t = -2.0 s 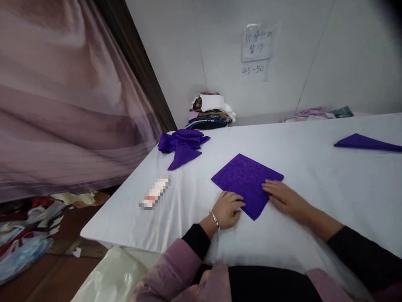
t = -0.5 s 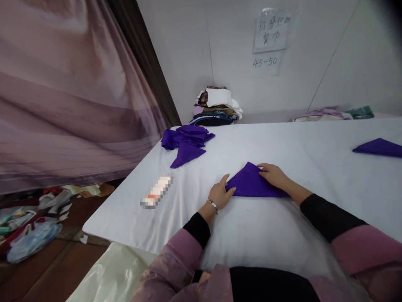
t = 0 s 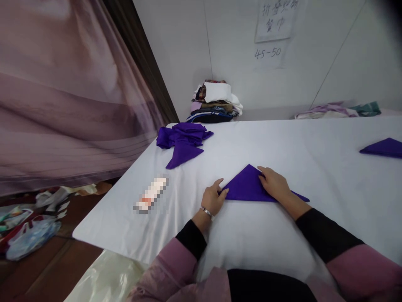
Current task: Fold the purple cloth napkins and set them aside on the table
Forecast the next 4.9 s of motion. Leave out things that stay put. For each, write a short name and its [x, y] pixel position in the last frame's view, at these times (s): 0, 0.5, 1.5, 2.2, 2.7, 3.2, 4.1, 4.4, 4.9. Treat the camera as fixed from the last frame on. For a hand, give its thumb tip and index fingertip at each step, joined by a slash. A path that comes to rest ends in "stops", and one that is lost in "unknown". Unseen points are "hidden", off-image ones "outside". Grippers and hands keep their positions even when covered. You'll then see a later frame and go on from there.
left hand: [227, 190]/[224, 180] [219, 195]/[221, 185] [215, 200]/[215, 201] [223, 196]/[224, 190] [265, 200]/[251, 180] [261, 197]/[248, 178] [261, 197]/[249, 178] [263, 198]/[250, 178] [264, 201]/[249, 178]
right hand: [261, 175]/[257, 168] [261, 175]/[258, 169] [261, 176]/[259, 169] [260, 175]/[258, 169] [259, 175]/[257, 169] [264, 174]/[262, 167] [299, 184]/[295, 177] [315, 180]/[309, 172] [243, 182]/[242, 169]

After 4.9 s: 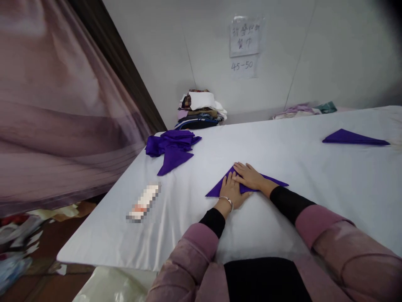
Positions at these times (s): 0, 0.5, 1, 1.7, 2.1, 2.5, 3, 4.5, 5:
left hand: [252, 192]/[238, 174] [229, 201]/[220, 186] [210, 199]/[210, 196] [209, 196]/[210, 198] [208, 197]/[209, 198] [217, 193]/[219, 186] [235, 204]/[223, 187] [229, 200]/[218, 184] [237, 189]/[229, 175]

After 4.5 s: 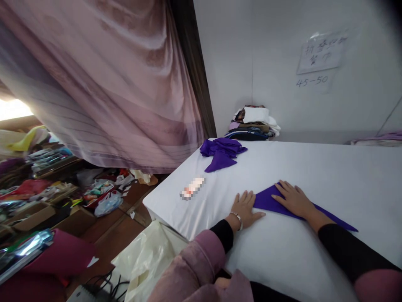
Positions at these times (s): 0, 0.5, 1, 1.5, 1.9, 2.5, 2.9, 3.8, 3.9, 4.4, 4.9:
left hand: [264, 213]/[256, 194] [278, 206]/[270, 189] [286, 207]/[276, 189] [286, 205]/[274, 188] [287, 205]/[275, 188] [288, 206]/[274, 188] [287, 206]/[274, 189] [256, 207]/[249, 192] [248, 205]/[241, 192] [245, 206]/[245, 206] [242, 202]/[244, 205]
right hand: [273, 196]/[274, 184] [273, 195]/[274, 183] [277, 189]/[275, 180] [281, 196]/[283, 184] [318, 202]/[322, 191] [288, 204]/[287, 191] [283, 201]/[283, 188] [274, 196]/[274, 185] stops

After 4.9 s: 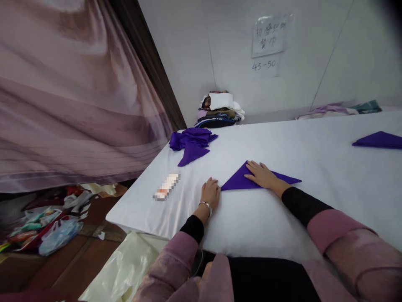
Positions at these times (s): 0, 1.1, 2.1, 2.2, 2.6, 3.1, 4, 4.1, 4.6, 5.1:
purple cloth napkin: [251, 179] [251, 179] [251, 179] [251, 179] [251, 179] [251, 179] [254, 176] [255, 176] [253, 175] [264, 184]
left hand: [219, 188]/[221, 190] [245, 189]/[233, 177] [259, 177]/[251, 165] [259, 175]/[253, 163] [257, 170]/[252, 161] [257, 172]/[252, 164] [254, 169]/[252, 168] [253, 167]/[252, 169] [250, 163]/[251, 159] [248, 174]/[247, 167]

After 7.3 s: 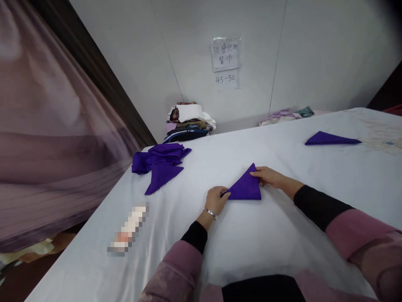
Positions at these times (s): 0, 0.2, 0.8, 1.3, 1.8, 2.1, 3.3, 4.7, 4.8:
left hand: [228, 193]/[229, 190] [228, 193]/[229, 190] [226, 190]/[227, 189] [225, 191]/[224, 187] [223, 192]/[223, 187] [221, 191]/[223, 188] [221, 198]/[221, 195] [223, 196]/[225, 193] [229, 191]/[231, 182]

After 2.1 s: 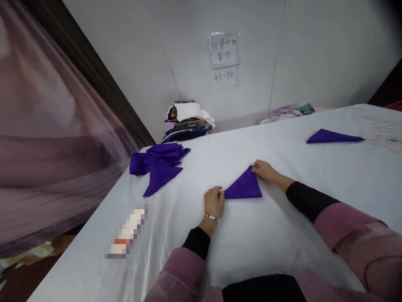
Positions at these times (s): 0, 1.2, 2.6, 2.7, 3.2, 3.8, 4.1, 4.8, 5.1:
left hand: [222, 192]/[223, 189] [222, 199]/[221, 196] [224, 197]/[226, 195] [229, 192]/[232, 183] [257, 196]/[248, 179] [251, 196]/[250, 180] [255, 196]/[252, 177] stops
right hand: [252, 170]/[252, 169] [252, 171]/[252, 169] [251, 170]/[250, 170] [251, 170]/[249, 170] [250, 168]/[250, 168] [233, 194]/[229, 183] [234, 185]/[234, 174] [240, 169]/[241, 161] [242, 166]/[243, 157]

